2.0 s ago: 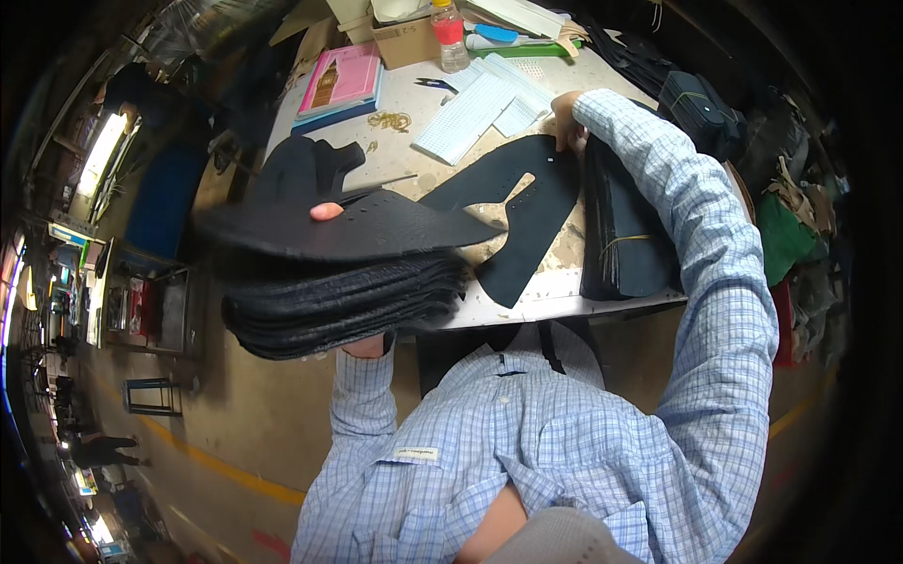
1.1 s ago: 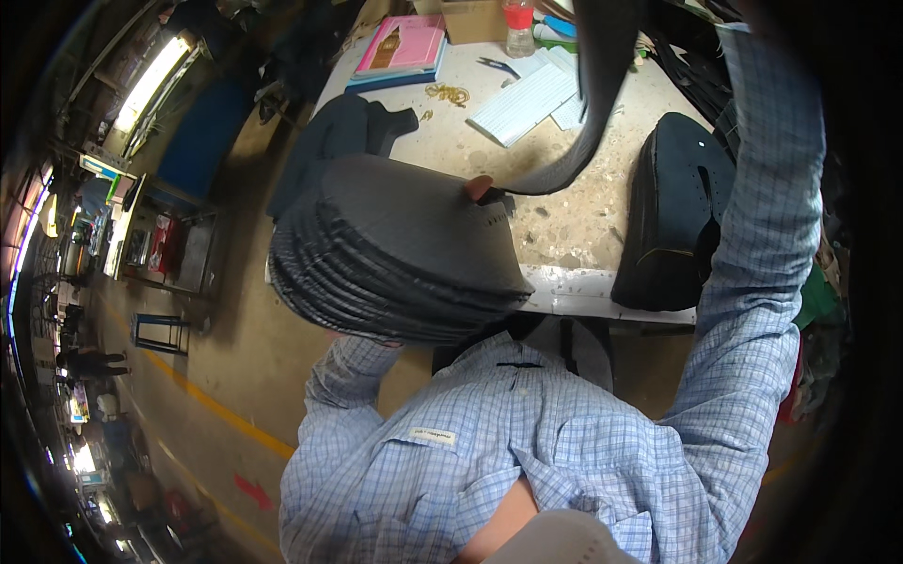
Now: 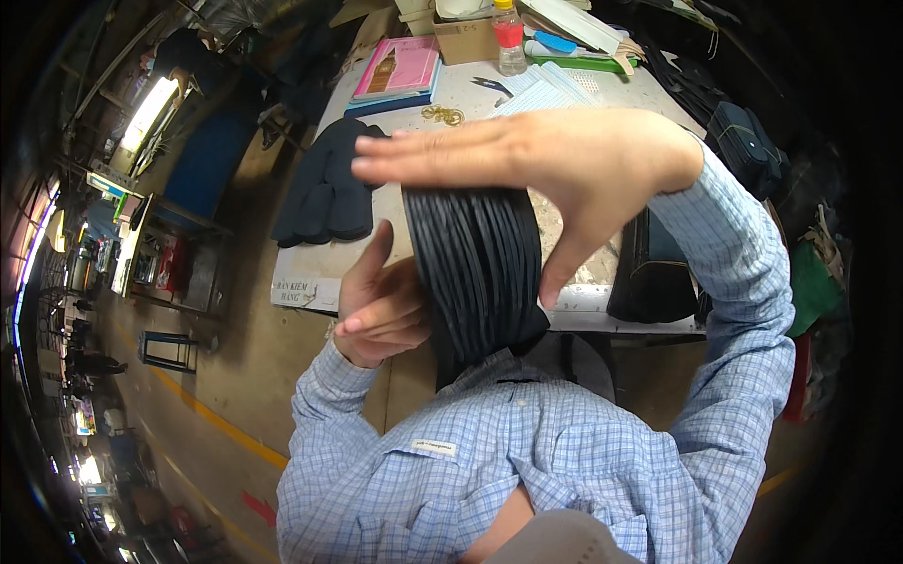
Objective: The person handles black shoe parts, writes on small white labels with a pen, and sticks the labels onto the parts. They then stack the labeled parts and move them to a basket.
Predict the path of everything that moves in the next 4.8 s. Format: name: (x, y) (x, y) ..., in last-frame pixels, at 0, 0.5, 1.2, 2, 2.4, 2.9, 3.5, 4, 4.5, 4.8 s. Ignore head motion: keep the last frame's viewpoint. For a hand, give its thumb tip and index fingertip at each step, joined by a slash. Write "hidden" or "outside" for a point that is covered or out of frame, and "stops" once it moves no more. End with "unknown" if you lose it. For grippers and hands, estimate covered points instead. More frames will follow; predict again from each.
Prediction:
stack of black shoe uppers: (476, 268) (436, 258) (447, 213) (466, 230) stops
left hand: (371, 218)/(454, 236) (284, 174)/(390, 180) (407, 319)/(393, 284) (504, 299)/(486, 259) (457, 283)/(489, 261) (453, 295)/(493, 283) (511, 284)/(507, 262) (354, 290)/(392, 275) (391, 240)/(431, 259) (413, 261)/(432, 268)
right hand: (560, 277)/(383, 159) (475, 261)/(383, 192) (415, 165)/(430, 123) (598, 256)/(573, 215) (582, 257)/(542, 241) (514, 327)/(506, 270) (589, 255)/(549, 238) (463, 274)/(446, 278) (468, 266)/(449, 275) (429, 275)/(434, 273)

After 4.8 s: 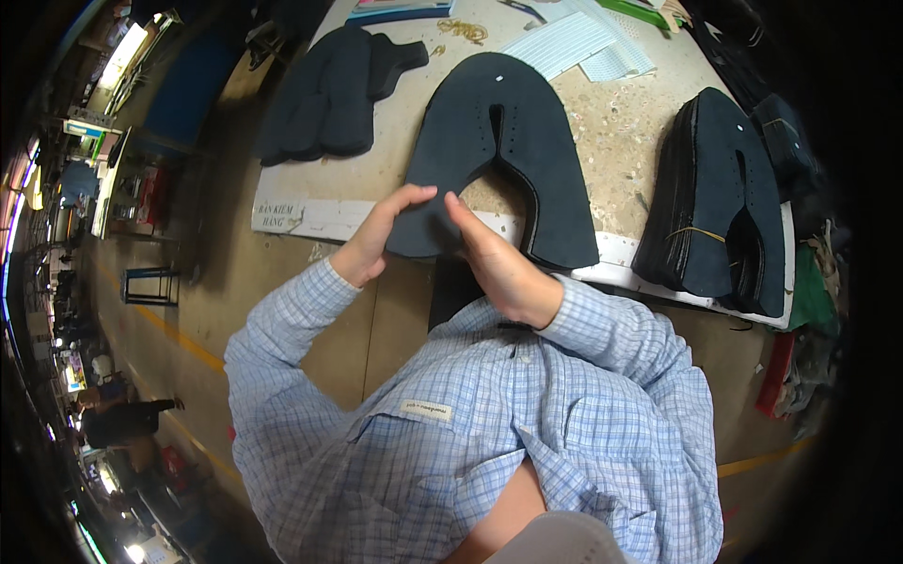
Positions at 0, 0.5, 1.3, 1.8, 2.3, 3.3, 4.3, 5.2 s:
stack of black shoe uppers: (494, 152) (503, 152) (501, 156) (503, 153) (498, 151) (518, 150) (497, 150) (482, 149)
yellow rubber band: hidden hidden (488, 9) (695, 270) (630, 263) (535, 256) hidden hidden
left hand: (421, 184)/(441, 194) (421, 209)/(439, 193) (420, 211)/(438, 191) (407, 201)/(441, 206) (413, 200)/(430, 198) (513, 231)/(509, 216) (555, 186)/(565, 194) (490, 230)/(490, 217)
right hand: (445, 202)/(444, 200) (582, 28)/(569, 23) (481, 2)/outside (651, 157)/(603, 142) (585, 180)/(560, 137) (576, 255)/(549, 228) (611, 201)/(569, 180) (531, 277)/(499, 246)

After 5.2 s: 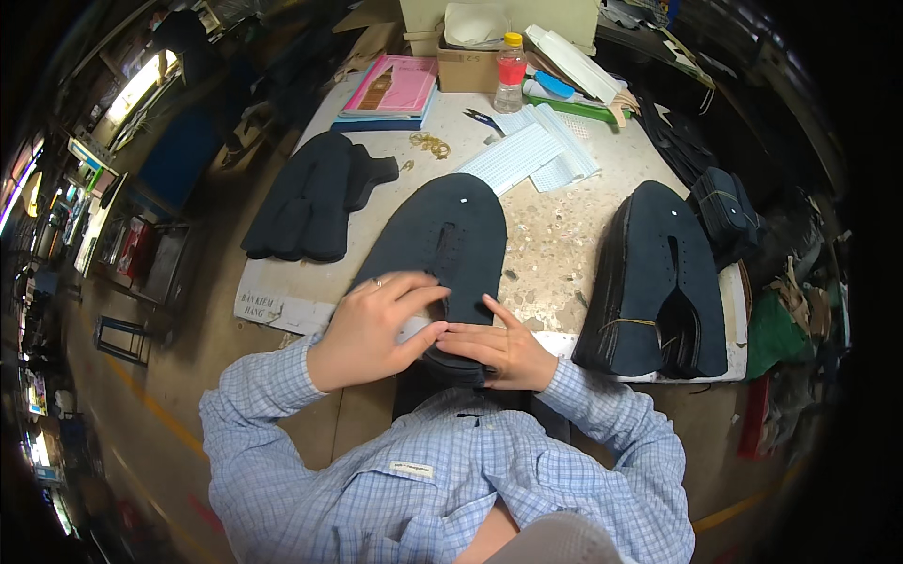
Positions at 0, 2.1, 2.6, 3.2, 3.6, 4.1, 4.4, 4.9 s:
stack of black shoe uppers: (437, 265) (442, 263) (436, 262) (440, 279) (437, 276) (467, 282) (685, 267) (690, 283)
yellow rubber band: hidden (490, 317) (471, 316) (470, 351) (466, 341) (604, 323) (727, 298) (722, 316)
left hand: (441, 336)/(442, 325) (481, 359)/(462, 316) (465, 363)/(435, 322) (394, 378)/(391, 342) (336, 260)/(366, 289) (415, 309)/(427, 295) (632, 308)/(627, 260) (667, 302)/(660, 303)
right hand: (481, 374)/(451, 349) (489, 370)/(521, 353) (488, 376)/(510, 363) (520, 355)/(510, 334) (490, 317)/(509, 295) (503, 314)/(483, 255) (753, 304)/(750, 246) (737, 309)/(732, 271)

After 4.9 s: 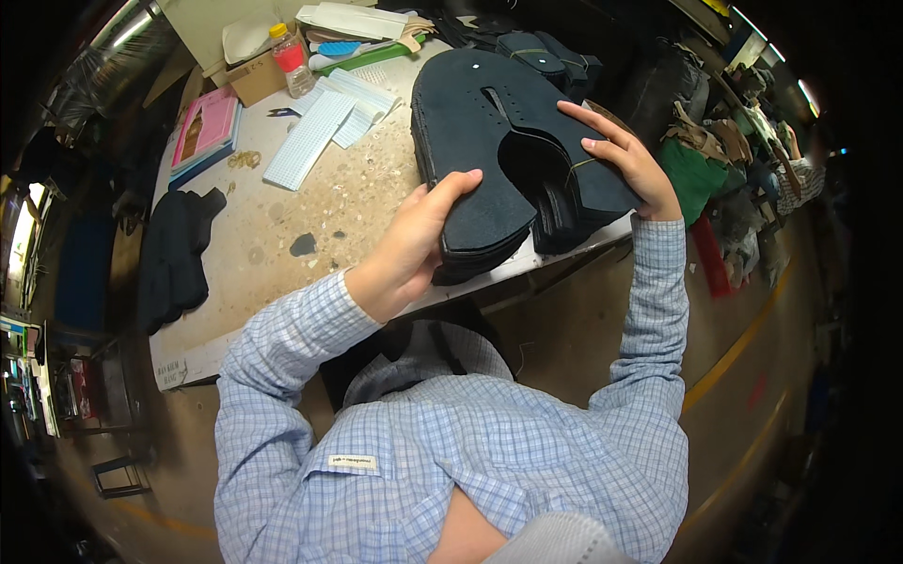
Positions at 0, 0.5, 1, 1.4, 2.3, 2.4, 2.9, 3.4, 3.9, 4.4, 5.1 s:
pale blue label sheets: (327, 127) (327, 127) (327, 127) (327, 127) (372, 119) (370, 119) (179, 72) (197, 108) stops
carton holding a cream bowl: (248, 39) (248, 39) (248, 39) (248, 39) (248, 39) (248, 39) (248, 39) (248, 34) (208, 23) (268, 160) (295, 186)
blue ballpoint pen: hidden hidden hidden hidden hidden hidden hidden hidden (218, 42) (290, 180) (309, 189)
left hand: (473, 176)/(482, 184) (376, 195)/(396, 178) (432, 210)/(431, 197) (309, 157)/(275, 131) (338, 129)/(377, 74) (339, 125)/(374, 78) (184, 75)/(180, 77) (243, 73)/(236, 56) (205, 65)/(205, 55) (237, 208)/(243, 192) (254, 84)/(254, 82)
right hand: (589, 149)/(565, 115) (653, 149)/(601, 133) (643, 173)/(598, 154) (735, 312)/(740, 236) (330, 274)/(322, 263) (330, 274)/(323, 263) (328, 291)/(318, 278) (328, 293)/(319, 280) (327, 294)/(319, 282) (322, 259)/(321, 200) (318, 276)/(311, 231)

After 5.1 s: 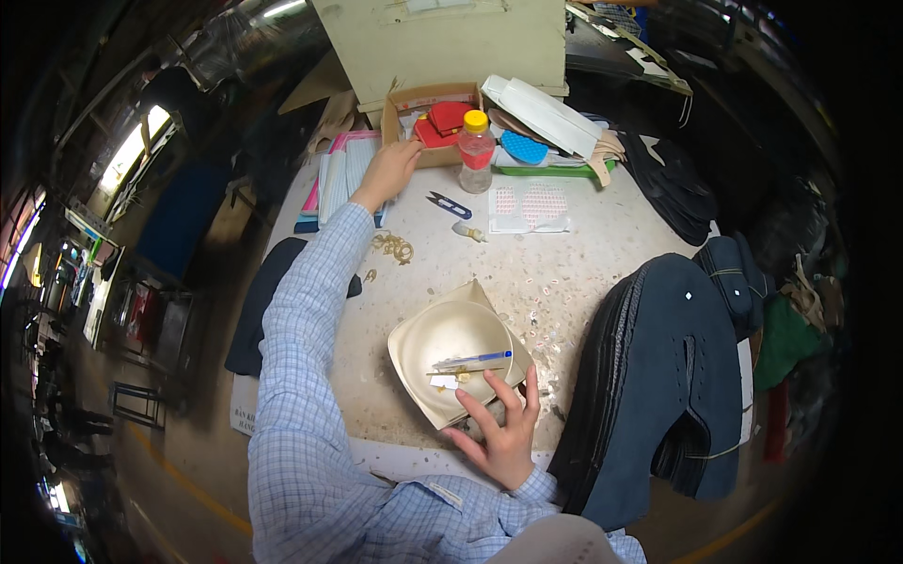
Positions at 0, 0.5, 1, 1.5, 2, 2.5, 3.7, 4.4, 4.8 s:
plastic bottle with red label and yellow cap: (476, 152) (476, 152) (476, 152) (476, 152) (476, 152) (476, 152) (476, 152) (516, 177) (465, 145)
bunch of small paper slips: hidden hidden hidden hidden hidden hidden (438, 183) (454, 270) (454, 270)
left hand: (419, 153)/(418, 148) (416, 138)/(411, 125) (419, 142)/(411, 137) (431, 100)/(432, 111) (434, 113)/(435, 115) (446, 129)/(431, 116) (435, 187)/(426, 180) (501, 194)/(505, 158) (461, 161)/(436, 143)

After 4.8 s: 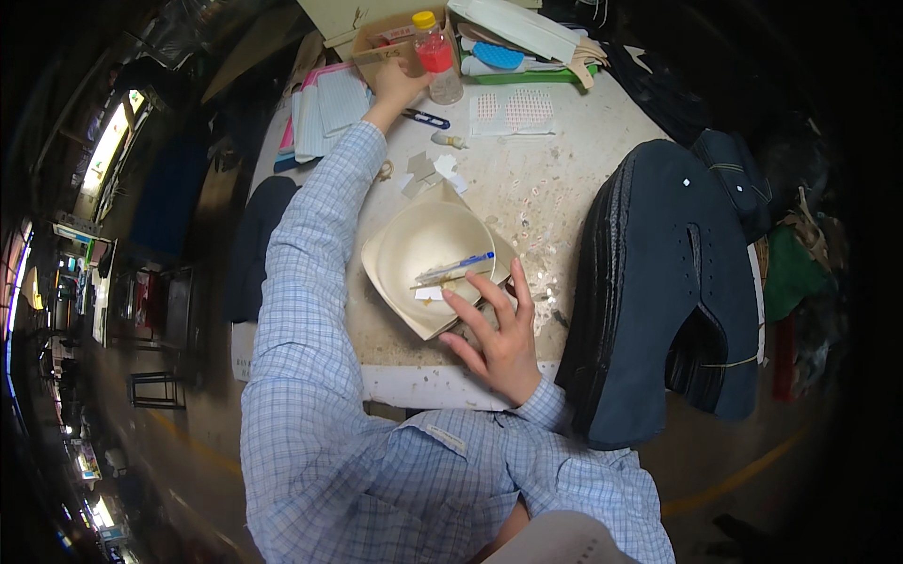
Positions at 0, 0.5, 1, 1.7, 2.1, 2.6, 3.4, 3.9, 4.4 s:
carton holding a cream bowl: (437, 259) (407, 333) (392, 373) (405, 230) stops
blue ballpoint pen: (456, 265) (437, 311) (473, 407) (488, 331) (492, 308) (540, 340) (517, 358) (540, 339) (503, 309)
plastic bottle with red label and yellow cap: (436, 59) (427, 109) stops
small white paper slip: hidden hidden hidden (251, 211) (443, 345) (421, 338) (455, 364) stops
small white paper slip: hidden hidden hidden hidden (439, 354) (438, 326) (438, 326) (438, 327) (448, 328)
left hand: (435, 77)/(408, 64) (416, 274)/(432, 233) (433, 163)/(434, 146) (252, 221)/(250, 198) (431, 341)/(431, 331) (409, 328)/(410, 320) (463, 402)/(461, 382) (435, 357)/(436, 333) (442, 354)/(445, 343)
right hand: (447, 338)/(445, 297) (462, 324)/(458, 301) (465, 434)/(488, 427) (350, 323)/(383, 326) (468, 322)/(481, 323) (488, 328)/(482, 323) (455, 349)/(476, 358) (476, 324)/(488, 340) (449, 305)/(471, 321)

